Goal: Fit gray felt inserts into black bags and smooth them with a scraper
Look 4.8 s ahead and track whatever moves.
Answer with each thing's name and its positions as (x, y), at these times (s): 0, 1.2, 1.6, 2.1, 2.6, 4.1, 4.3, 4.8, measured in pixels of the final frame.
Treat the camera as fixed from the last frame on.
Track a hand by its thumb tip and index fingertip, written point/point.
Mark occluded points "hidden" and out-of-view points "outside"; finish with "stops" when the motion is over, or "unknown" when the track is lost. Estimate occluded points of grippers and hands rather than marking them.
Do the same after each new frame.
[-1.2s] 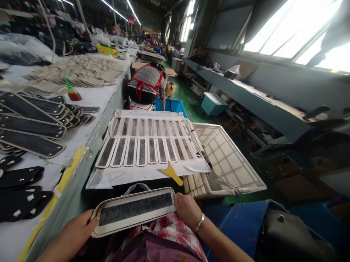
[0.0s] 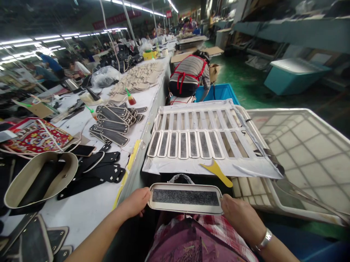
black bag with gray felt insert: (185, 197) (186, 198) (186, 197) (185, 197) (185, 197) (176, 201) stops
left hand: (153, 192)/(149, 199) (153, 192)/(150, 200) (148, 192)/(148, 200) (153, 192)/(150, 197) (153, 192)/(151, 196) (206, 219)/(212, 202) (206, 218)/(212, 202) (204, 216)/(211, 201)

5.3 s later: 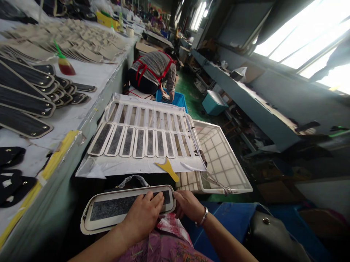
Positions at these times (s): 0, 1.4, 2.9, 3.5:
black bag with gray felt insert: (127, 207) (133, 205) (142, 199) (142, 200)
left hand: (158, 214)/(165, 198) (88, 209)/(81, 222) (101, 202)/(91, 212) (89, 205)/(89, 213)
right hand: (173, 193)/(173, 204) (145, 208)/(148, 201) (104, 224)/(101, 209) (105, 230)/(102, 213)

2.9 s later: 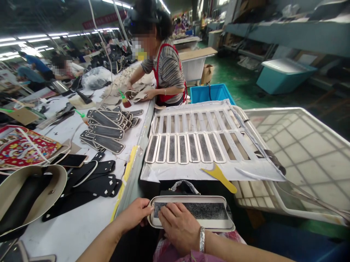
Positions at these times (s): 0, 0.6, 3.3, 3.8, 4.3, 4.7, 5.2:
black bag with gray felt insert: (191, 211) (192, 212) (193, 220) (191, 229) (187, 219) (188, 219) (184, 219)
left hand: (157, 207)/(152, 214) (149, 208)/(150, 215) (197, 206)/(207, 206) (212, 220)/(210, 201) (210, 217)/(207, 198) (177, 211)/(191, 202) (164, 212)/(180, 202)
right hand: (162, 228)/(158, 213) (163, 234)/(159, 218) (221, 205)/(215, 206) (222, 216)/(223, 218) (212, 207)/(214, 205) (205, 207)/(197, 201) (185, 205)/(179, 202)

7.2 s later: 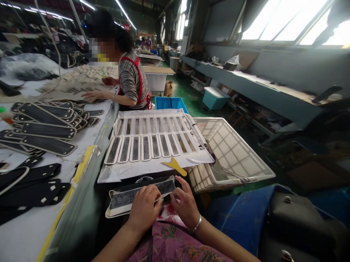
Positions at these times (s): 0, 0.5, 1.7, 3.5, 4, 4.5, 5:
black bag with gray felt insert: (140, 196) (142, 195) (136, 193) (143, 196) (158, 186) (157, 182) (154, 181)
yellow plastic scraper: (175, 165) (175, 165) (175, 165) (174, 165) (179, 166) (176, 168) (189, 179)
left hand: (160, 198)/(160, 199) (160, 194)/(160, 195) (120, 205)/(118, 208) (116, 202)/(110, 188) (170, 181)/(171, 174) (173, 171)/(178, 174) (170, 167)/(177, 177)
right hand: (175, 194)/(173, 198) (174, 192)/(173, 186) (145, 212)/(138, 202) (180, 174)/(179, 167) (181, 167)/(182, 175) (174, 162)/(176, 160) (189, 170)/(193, 176)

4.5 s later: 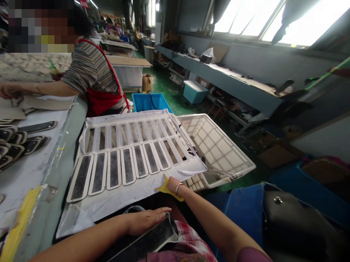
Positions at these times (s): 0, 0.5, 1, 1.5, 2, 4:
black bag with gray felt insert: (145, 239) (141, 239) (141, 237) (137, 241) (139, 237) outside
yellow plastic scraper: (167, 187) (184, 205) (173, 213) (167, 210) (171, 211) hidden
left hand: (166, 215)/(172, 210) (161, 208)/(172, 218) (156, 224)/(172, 213) (154, 228)/(168, 218) (154, 203)/(166, 215) (171, 253)/(167, 228)
right hand: (164, 183)/(166, 179) (184, 196)/(190, 203) (167, 203)/(173, 206) (154, 201)/(164, 204) (153, 202)/(163, 204) unknown

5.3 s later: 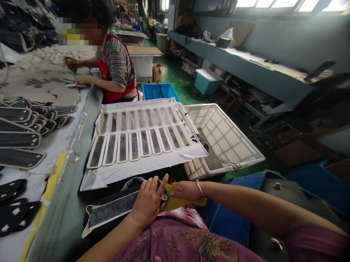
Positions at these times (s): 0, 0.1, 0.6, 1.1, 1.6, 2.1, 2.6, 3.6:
yellow plastic scraper: (178, 199) (177, 198) (175, 197) (173, 200) (169, 202) (166, 203) (163, 199) (168, 169)
left hand: (157, 198)/(167, 176) (158, 197)/(168, 177) (154, 204)/(160, 173) (155, 202)/(160, 174) (150, 201)/(159, 176) (148, 204)/(161, 182) (148, 198)/(161, 181) (156, 205)/(156, 182)
right hand: (170, 195)/(173, 197) (170, 194)/(172, 197) (168, 193)/(171, 196) (167, 195)/(169, 198) (166, 195)/(167, 199) (165, 198)/(163, 201) (162, 195)/(161, 197) (157, 174)/(158, 175)

